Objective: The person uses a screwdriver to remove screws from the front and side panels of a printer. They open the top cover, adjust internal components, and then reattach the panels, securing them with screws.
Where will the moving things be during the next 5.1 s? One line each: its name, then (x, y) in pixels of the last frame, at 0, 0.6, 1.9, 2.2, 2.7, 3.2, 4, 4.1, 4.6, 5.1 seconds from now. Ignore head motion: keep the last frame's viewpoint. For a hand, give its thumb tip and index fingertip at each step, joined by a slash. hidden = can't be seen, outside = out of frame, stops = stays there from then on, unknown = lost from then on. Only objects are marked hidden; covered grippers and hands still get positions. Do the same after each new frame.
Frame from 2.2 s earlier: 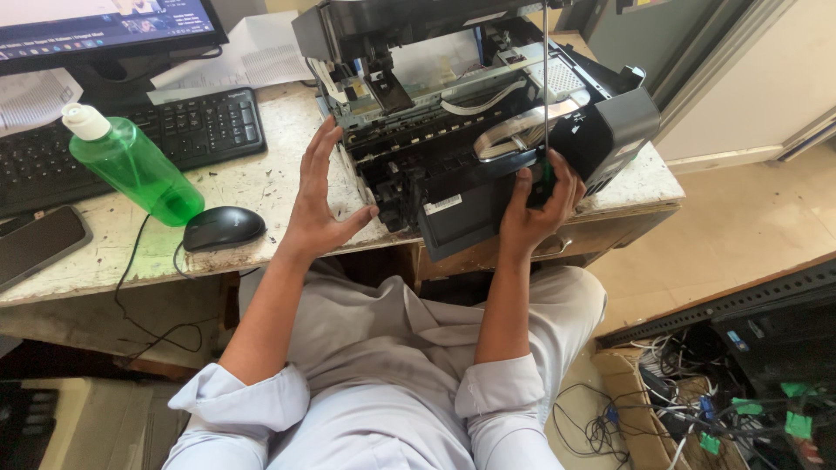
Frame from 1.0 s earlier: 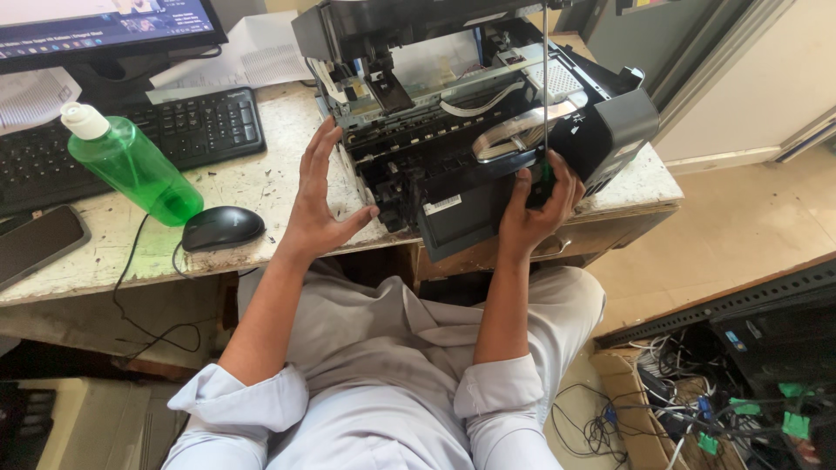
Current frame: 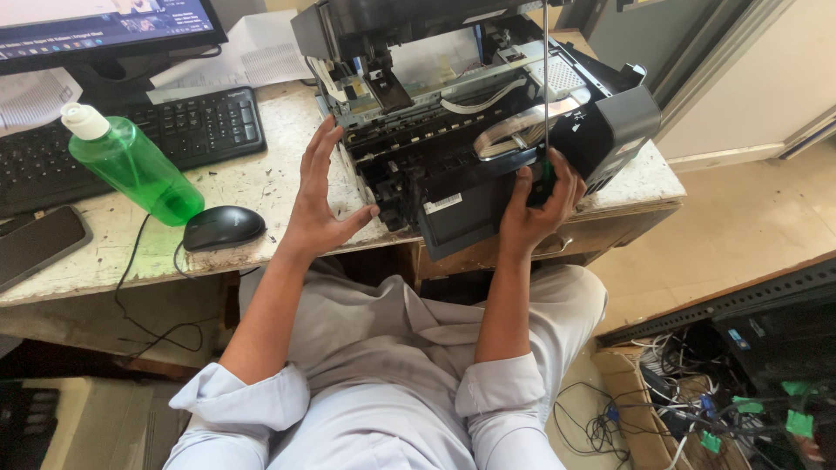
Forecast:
left hand: (382, 210)/(340, 128) (383, 210)/(339, 128) (357, 209)/(341, 130) (361, 206)/(339, 132) (359, 205)/(340, 131) (362, 202)/(340, 133) (362, 202)/(340, 134) (362, 202)/(340, 134) (364, 203)/(335, 131) (260, 157)/(279, 122)
right hand: (525, 164)/(549, 152) (524, 165)/(548, 152) (524, 166)/(548, 154) (523, 167)/(547, 155) (522, 168)/(545, 156) (522, 170)/(545, 158) (522, 172)/(545, 161) (522, 173)/(546, 161) (524, 174)/(547, 160) (542, 181)/(584, 164)

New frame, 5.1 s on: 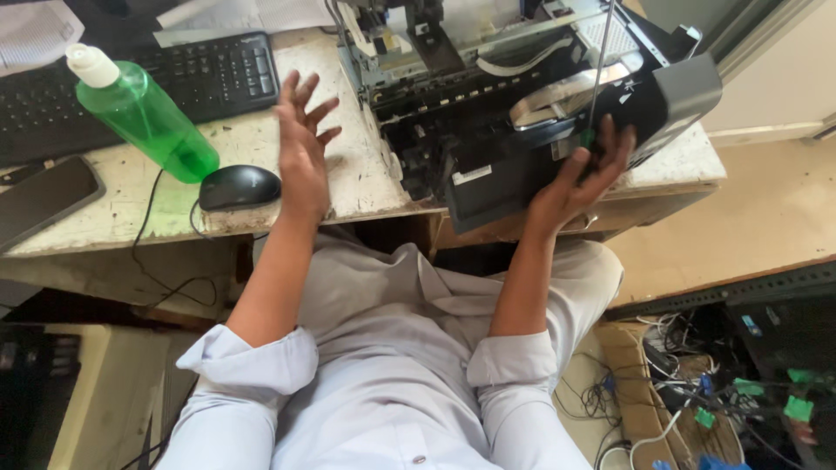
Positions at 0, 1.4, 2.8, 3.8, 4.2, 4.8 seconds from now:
left hand: (277, 109)/(295, 68) (366, 127)/(353, 96) (356, 132)/(351, 108) (364, 136)/(348, 96) (363, 135)/(350, 98) (361, 137)/(350, 104)
right hand: (587, 145)/(635, 128) (561, 131)/(588, 115) (566, 134)/(595, 119) stops

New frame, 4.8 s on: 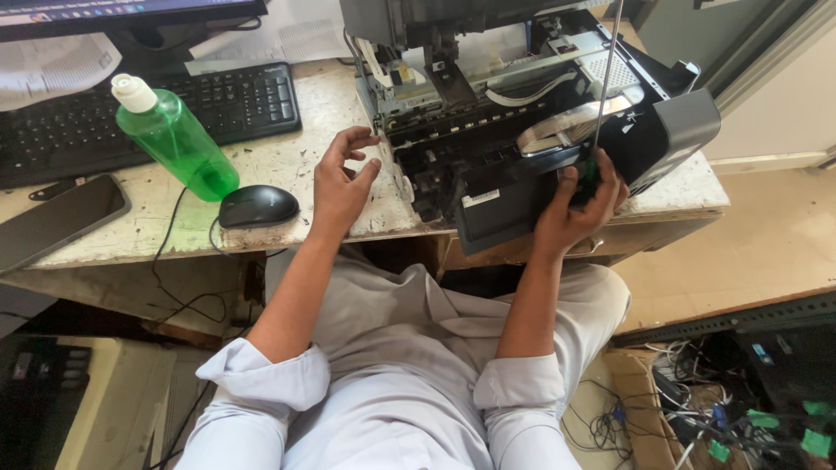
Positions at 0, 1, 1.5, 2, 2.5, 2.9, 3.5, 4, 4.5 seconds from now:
right hand: (572, 167)/(596, 154) (571, 168)/(594, 155) (572, 168)/(598, 153) (572, 167)/(597, 153) (572, 167)/(597, 154) (572, 167)/(597, 153) (571, 167)/(596, 153) (570, 167)/(596, 153) (569, 168)/(576, 169)

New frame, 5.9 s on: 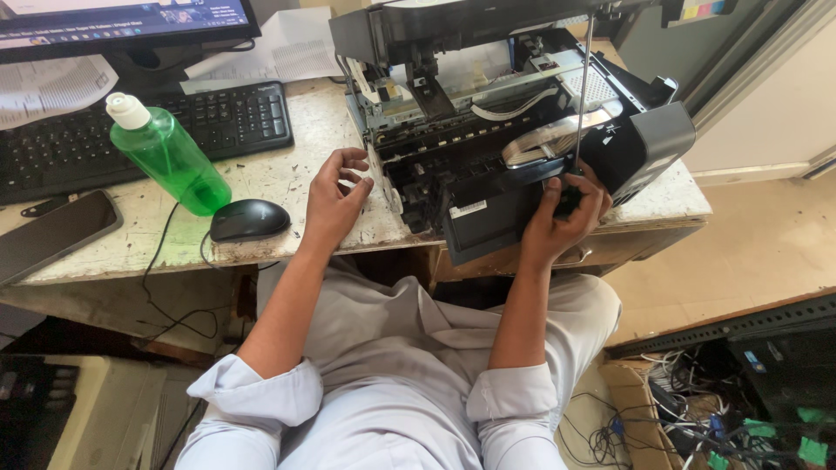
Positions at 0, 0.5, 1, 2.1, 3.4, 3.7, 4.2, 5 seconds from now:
long screwdriver with green and black handle: (580, 119) (580, 119) (580, 118) (585, 119) (697, 158) (690, 157) (688, 153) (665, 154)
dark grey printer top cover (scanner unit): (491, 17) (491, 17) (491, 17) (491, 17) (512, 31) (504, 55) (498, 80) (502, 72)
left hand: (370, 183)/(365, 157) (370, 183)/(369, 161) (371, 183)/(369, 161) (365, 159)/(337, 116) (445, 197)/(414, 117) (438, 219)/(419, 154) (428, 237)/(418, 187) (445, 211)/(438, 175)
right hand: (554, 180)/(562, 180) (554, 179)/(564, 182) (555, 179)/(564, 182) (572, 184)/(573, 180) (605, 204)/(624, 194) (601, 204)/(624, 194) (601, 204)/(623, 193) (599, 200)/(618, 189)

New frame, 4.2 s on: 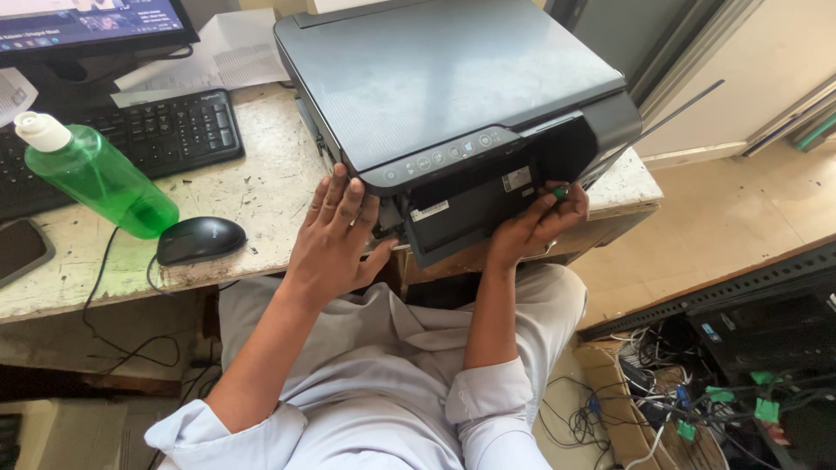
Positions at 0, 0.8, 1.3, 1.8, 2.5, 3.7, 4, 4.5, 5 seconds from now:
long screwdriver with green and black handle: (631, 144) (611, 146) (600, 136) (596, 128) (560, 117) (574, 114) (565, 112) (565, 113) (577, 114)
left hand: (389, 241)/(373, 190) (401, 215)/(390, 179) (399, 207)/(391, 178) (398, 206)/(381, 167) (395, 206)/(376, 164) (394, 204)/(390, 169) (391, 205)/(365, 153) stops
right hand: (555, 197)/(575, 185) (552, 194)/(570, 182) (550, 192)/(566, 179) (548, 190)/(562, 178) (536, 183)/(549, 172) (539, 183)/(572, 174) (535, 180)/(552, 166) (536, 181)/(552, 167) (537, 184)/(566, 170)

